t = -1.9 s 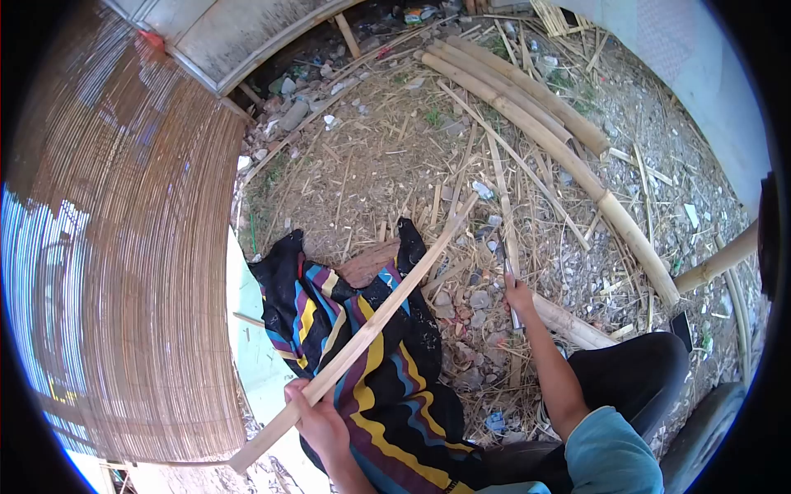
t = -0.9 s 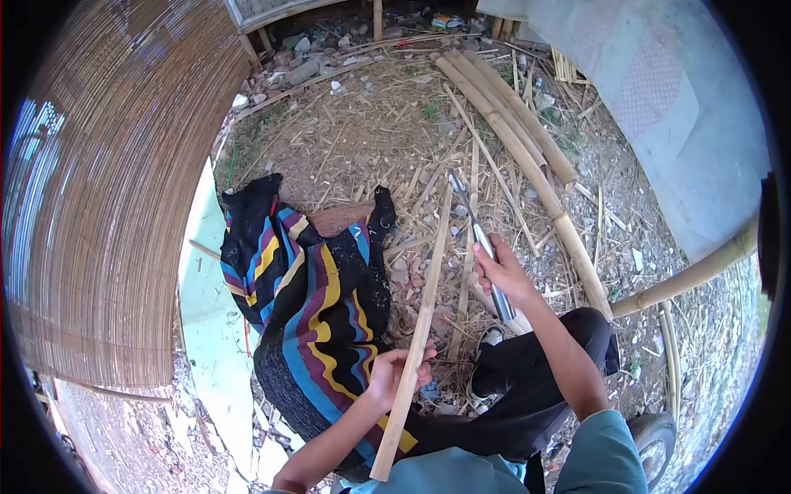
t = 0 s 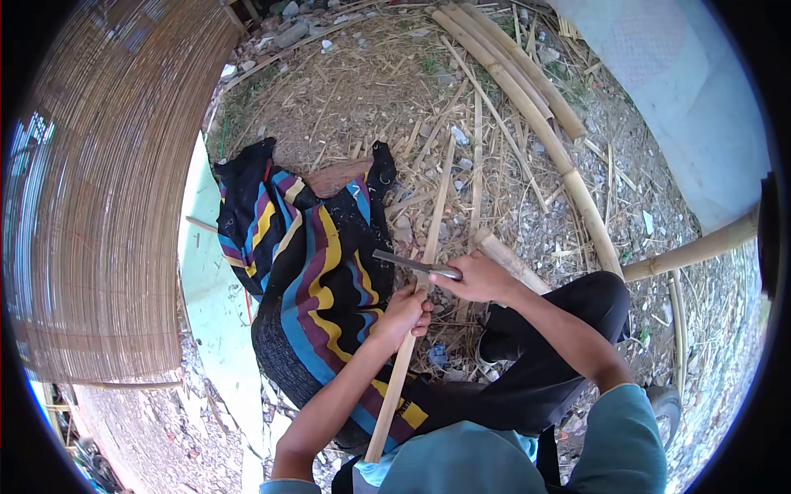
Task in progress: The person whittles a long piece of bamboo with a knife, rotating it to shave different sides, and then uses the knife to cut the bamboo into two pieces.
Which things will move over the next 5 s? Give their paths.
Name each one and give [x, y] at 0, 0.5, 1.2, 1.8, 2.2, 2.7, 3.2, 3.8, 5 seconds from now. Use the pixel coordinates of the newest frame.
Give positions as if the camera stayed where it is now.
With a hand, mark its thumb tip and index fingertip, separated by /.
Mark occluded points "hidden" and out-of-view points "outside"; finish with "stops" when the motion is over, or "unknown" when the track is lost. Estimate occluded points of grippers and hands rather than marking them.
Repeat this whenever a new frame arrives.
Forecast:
long flat bamboo strip: [420, 287] [419, 288] [422, 282] [425, 279] [421, 271] [420, 249] [414, 248] [415, 252] [387, 33]
knife with metal handle: [435, 269] [440, 274] [440, 258] [447, 277] [444, 249] [442, 254] [435, 227] [464, 145] [481, 139]
left hand: [427, 287]/[428, 289] [422, 284]/[426, 289] [423, 294]/[429, 296] [432, 292]/[432, 299] [434, 290]/[432, 295] [427, 295]/[417, 294] [413, 300]/[405, 299] [416, 281]/[409, 277] [413, 154]/[421, 168]
right hand: [433, 275]/[454, 276] [436, 279]/[452, 282] [438, 262]/[468, 271] [441, 284]/[466, 282] [439, 257]/[458, 254] [435, 249]/[464, 253] [426, 225]/[456, 236] [460, 145]/[484, 165] [454, 152]/[459, 139]

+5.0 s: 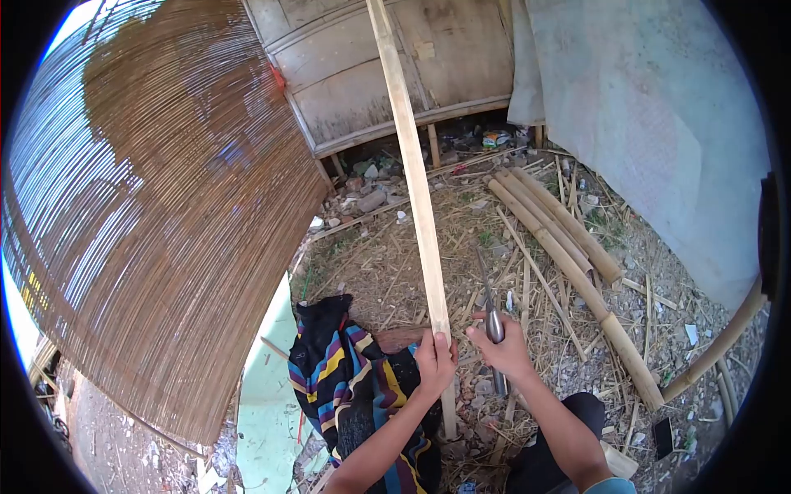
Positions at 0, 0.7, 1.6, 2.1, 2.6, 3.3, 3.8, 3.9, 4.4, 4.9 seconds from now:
long flat bamboo strip: [428, 247] [444, 222] [467, 245] [464, 216] [467, 211] [441, 283] [339, 293] [334, 293] [426, 299] [456, 311]
knife with metal handle: [492, 316] [481, 326] [485, 329] [482, 328] [474, 338] [481, 334] [486, 330] [482, 333] [463, 350] [464, 371]
left hand: [440, 330]/[448, 339] [458, 345]/[461, 350] [460, 343]/[460, 349] [458, 346]/[458, 345] [459, 351]/[445, 341] [443, 332]/[448, 351] [353, 313]/[382, 323] [348, 316]/[377, 329] [415, 329]/[433, 358] [444, 347]/[458, 379]
right hand: [471, 328]/[478, 317] [456, 338]/[465, 328] [461, 337]/[472, 336] [456, 339]/[464, 328] [454, 348]/[461, 339] [463, 339]/[464, 329] [468, 336]/[479, 331] [468, 341]/[481, 335] [457, 345]/[456, 357] [450, 383]/[479, 356]

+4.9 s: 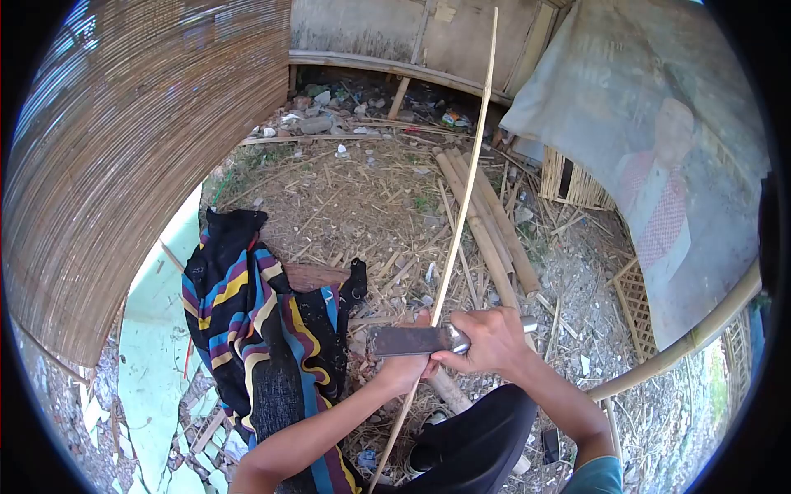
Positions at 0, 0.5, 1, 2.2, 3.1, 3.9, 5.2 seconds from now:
long flat bamboo strip: [447, 269] [452, 269] [454, 281] [442, 280] [446, 277] [433, 260] [424, 288]
knife with metal handle: [447, 338] [459, 337] [457, 357] [457, 298] [445, 338] [464, 317] [454, 276]
left hand: [422, 306]/[434, 346] [427, 312]/[438, 348] [431, 313]/[441, 348] [423, 315]/[434, 341] [421, 317]/[436, 345] [412, 295]/[429, 310] [409, 303]/[423, 317]
right hand: [433, 350]/[463, 325] [446, 351]/[481, 329] [444, 372]/[475, 346] [440, 314]/[476, 297] [432, 352]/[466, 329] [447, 334]/[482, 315] [433, 296]/[466, 282]

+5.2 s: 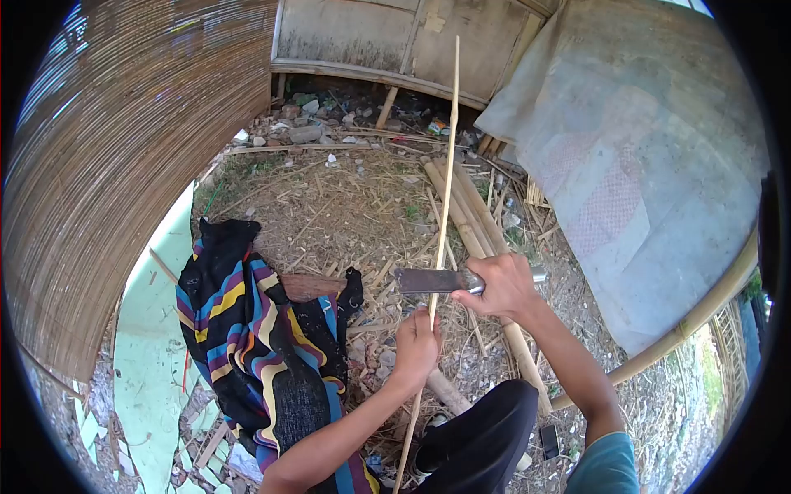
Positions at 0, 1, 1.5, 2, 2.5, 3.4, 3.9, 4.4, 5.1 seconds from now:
long flat bamboo strip: [435, 294] [439, 290] [440, 289] [459, 293] [457, 287] [447, 285] [452, 279] [451, 287] [460, 275]
knife with metal handle: [463, 282] [451, 306] [449, 317] [491, 242] [492, 233] [452, 327] [463, 295] [471, 267] [498, 194]
left hand: [422, 309]/[435, 321] [427, 319]/[438, 328] [430, 317]/[439, 335] [440, 310]/[457, 342] [438, 310]/[455, 340] [433, 309]/[446, 336] [438, 311]/[452, 340] [435, 313]/[449, 344] [440, 315]/[456, 346]
right hand: [445, 301]/[473, 287] [445, 300]/[473, 281] [440, 332]/[470, 310] [469, 260]/[501, 254] [470, 248]/[498, 245] [449, 331]/[482, 309] [456, 308]/[488, 286] [459, 278]/[497, 258] [482, 201]/[510, 202]

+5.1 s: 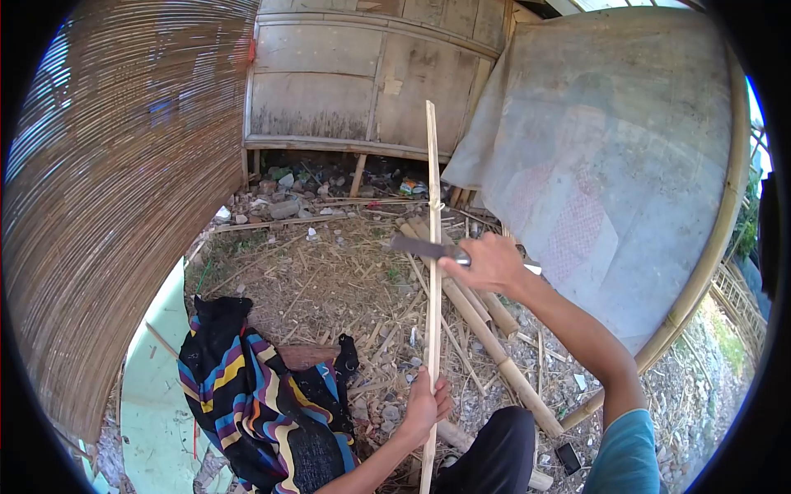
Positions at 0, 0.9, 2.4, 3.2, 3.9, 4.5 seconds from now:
long flat bamboo strip: [434, 327] [413, 311] [409, 274] [400, 273] [408, 285] [404, 294]
knife with metal handle: [455, 254] [461, 311] [445, 334] [419, 310] [421, 331] [443, 269]
left hand: [422, 363]/[440, 387] [402, 351]/[422, 374] [409, 301]/[419, 322] [392, 324]/[400, 334] [402, 338]/[401, 327] [410, 325]/[404, 326]
right hand: [440, 264]/[468, 258] [446, 311]/[471, 310] [443, 331]/[456, 341] [408, 325]/[439, 299] [412, 344]/[444, 320] [429, 283]/[460, 261]

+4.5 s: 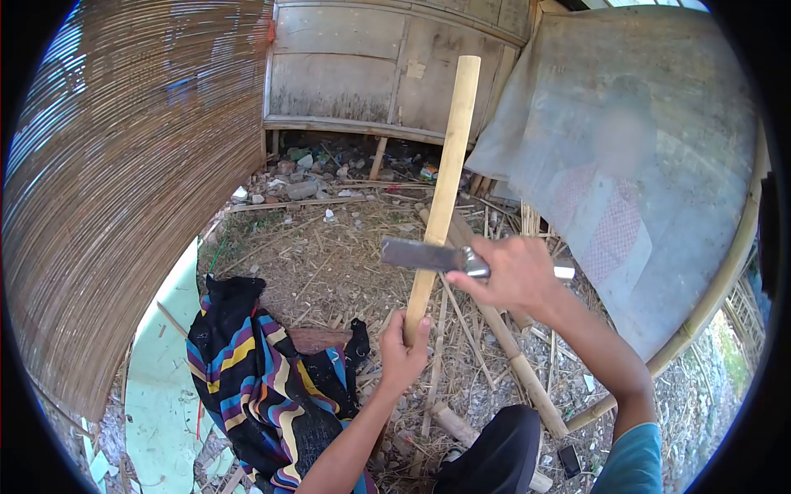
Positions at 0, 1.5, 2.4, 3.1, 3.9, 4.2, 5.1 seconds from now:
long flat bamboo strip: [423, 284] [312, 283] [377, 382] [414, 360] [410, 367] [416, 362] [395, 368]
knife with metal handle: [467, 261] [453, 354] [430, 387] [435, 381] [410, 386] [385, 427] [403, 384]
left hand: [427, 317]/[420, 318] [335, 256]/[349, 255] [303, 400]/[336, 406] [368, 363]/[375, 381] [346, 387]/[363, 412] [352, 384]/[369, 410] [326, 382]/[345, 408]
right hand: [451, 275]/[485, 252] [450, 355]/[453, 358] [423, 394]/[426, 387] [426, 388]/[433, 381] [414, 394]/[422, 393] [393, 431]/[401, 430] [404, 393]/[414, 392]

